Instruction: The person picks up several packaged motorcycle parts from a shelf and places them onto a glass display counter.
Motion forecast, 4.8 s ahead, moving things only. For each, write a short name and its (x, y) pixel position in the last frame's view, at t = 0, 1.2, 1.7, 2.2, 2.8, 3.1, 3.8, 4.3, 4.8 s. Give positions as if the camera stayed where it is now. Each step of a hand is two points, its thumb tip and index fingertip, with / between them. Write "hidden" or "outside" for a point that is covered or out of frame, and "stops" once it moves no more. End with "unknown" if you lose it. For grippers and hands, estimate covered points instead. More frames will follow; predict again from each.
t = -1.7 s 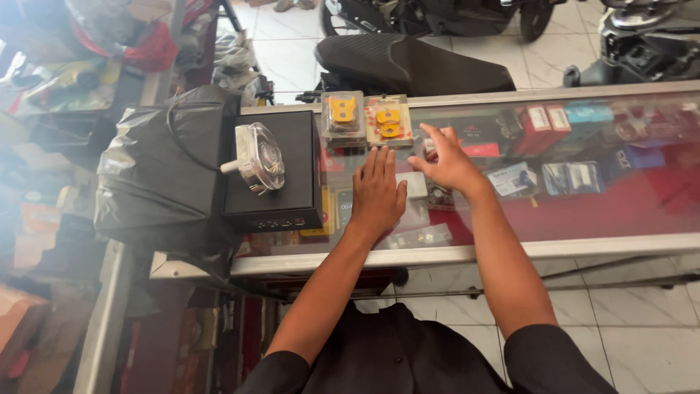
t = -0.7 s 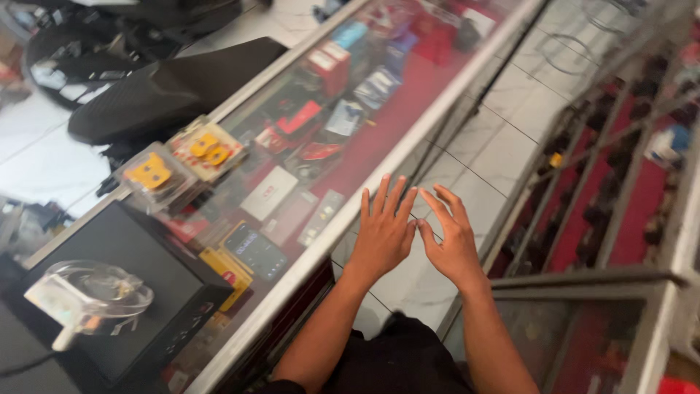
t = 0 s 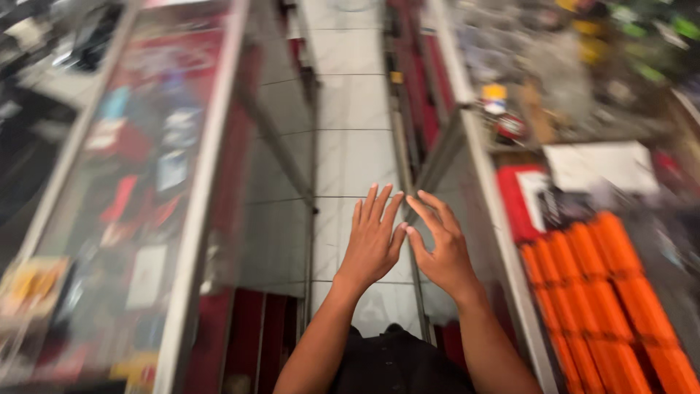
gold parts packet with teal star header: hidden outside outside outside outside outside outside outside (598, 123)
left hand: (403, 225)/(400, 193) (657, 215)/outside outside outside outside outside outside outside (564, 157)/(575, 145)
right hand: (410, 229)/(410, 198) (663, 246)/(698, 220) outside outside outside outside outside outside (570, 159)/(605, 141)

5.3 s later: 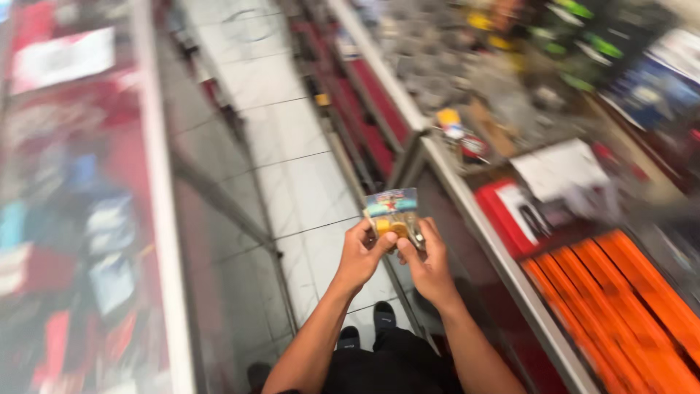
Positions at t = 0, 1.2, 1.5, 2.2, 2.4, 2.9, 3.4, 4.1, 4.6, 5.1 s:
gold parts packet with teal star header: (394, 217) (197, 323) (147, 372) outside outside outside outside outside outside outside
left hand: (394, 233)/(395, 226) (203, 348)/(190, 345) outside outside outside outside outside outside outside outside
right hand: (399, 240)/(399, 223) (213, 349)/(205, 343) outside/(133, 391) outside outside outside outside outside outside outside

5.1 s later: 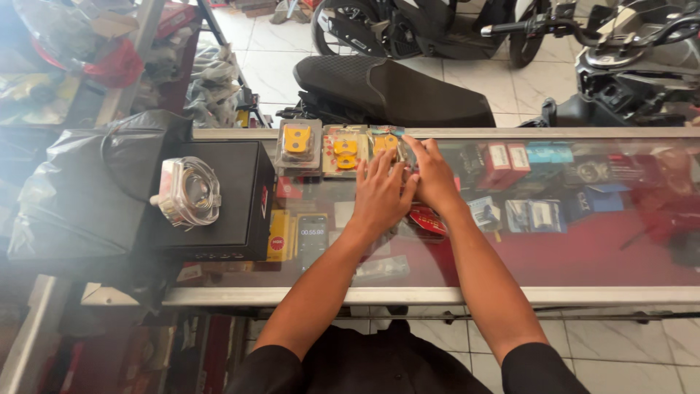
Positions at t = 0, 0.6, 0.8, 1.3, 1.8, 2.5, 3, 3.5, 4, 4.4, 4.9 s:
left hand: (414, 179)/(402, 164) (434, 255)/(434, 226) (434, 302)/(442, 271) outside outside unknown
right hand: (403, 170)/(404, 135) (430, 239)/(436, 208) (429, 277)/(448, 256) outside outside unknown

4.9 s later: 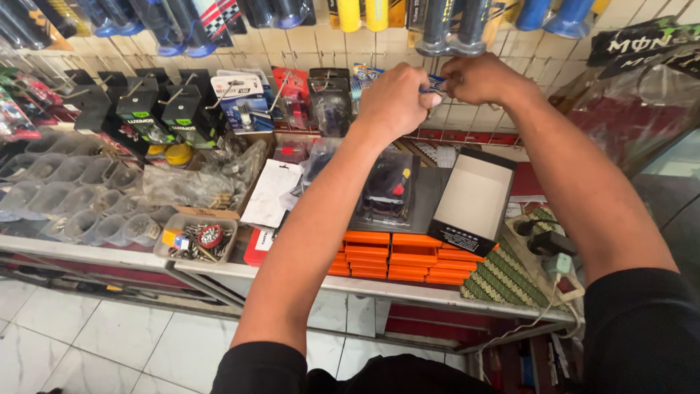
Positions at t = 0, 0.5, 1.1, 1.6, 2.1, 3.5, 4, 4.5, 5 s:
gold parts packet with blue Speed header: (434, 92) (432, 121) (432, 125) (431, 120) (429, 116) (348, 298) outside outside outside
left hand: (437, 99)/(423, 91) (434, 102)/(427, 94) (439, 97)/(432, 95) (435, 97)/(429, 99) (436, 94)/(431, 92) (362, 279)/(352, 235) outside/(300, 391) outside outside
right hand: (444, 88)/(441, 75) (450, 98)/(443, 98) (451, 98)/(446, 101) (455, 96)/(451, 101) (454, 90)/(451, 91) (380, 284)/(393, 218) outside/(314, 366) outside outside

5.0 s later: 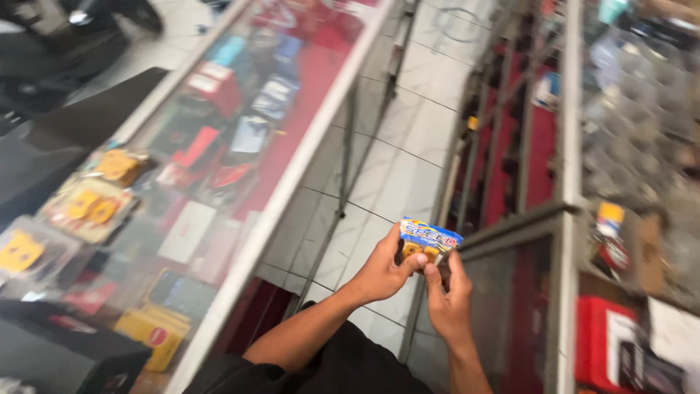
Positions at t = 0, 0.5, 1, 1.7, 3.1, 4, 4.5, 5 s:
gold parts packet with blue Speed header: (427, 243) (288, 191) (228, 157) (170, 146) (100, 136) (99, 136) (98, 142) (98, 142)
left hand: (425, 256)/(423, 234) (297, 200)/(288, 181) (236, 162)/(225, 160) (194, 164)/(138, 158) (129, 159)/(84, 150) (130, 161)/(85, 152) (132, 147)/(82, 129) (220, 138)/(180, 103)
right hand: (429, 265)/(432, 246) (299, 203)/(299, 195) (246, 178)/(230, 115) (200, 163)/(150, 114) (131, 151)/(85, 113) (130, 127)/(97, 110) (153, 129)/(125, 106) (228, 133)/(204, 104)

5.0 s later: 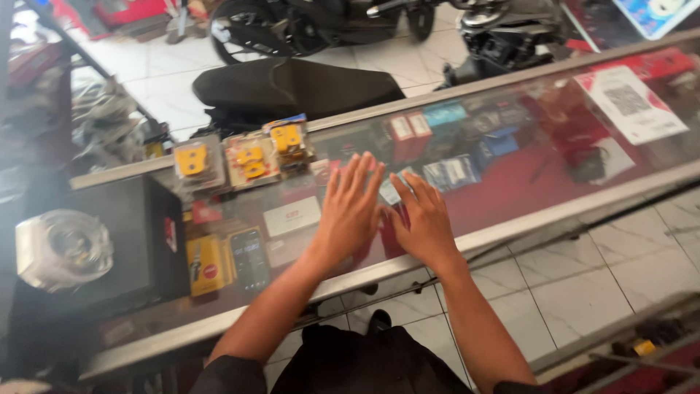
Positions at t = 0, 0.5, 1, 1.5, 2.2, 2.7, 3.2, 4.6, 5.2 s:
left hand: (381, 209)/(377, 164) (436, 276)/(447, 241) (460, 382)/(485, 360) outside outside unknown
right hand: (391, 210)/(394, 176) (443, 279)/(457, 249) (461, 387)/(495, 372) outside outside unknown

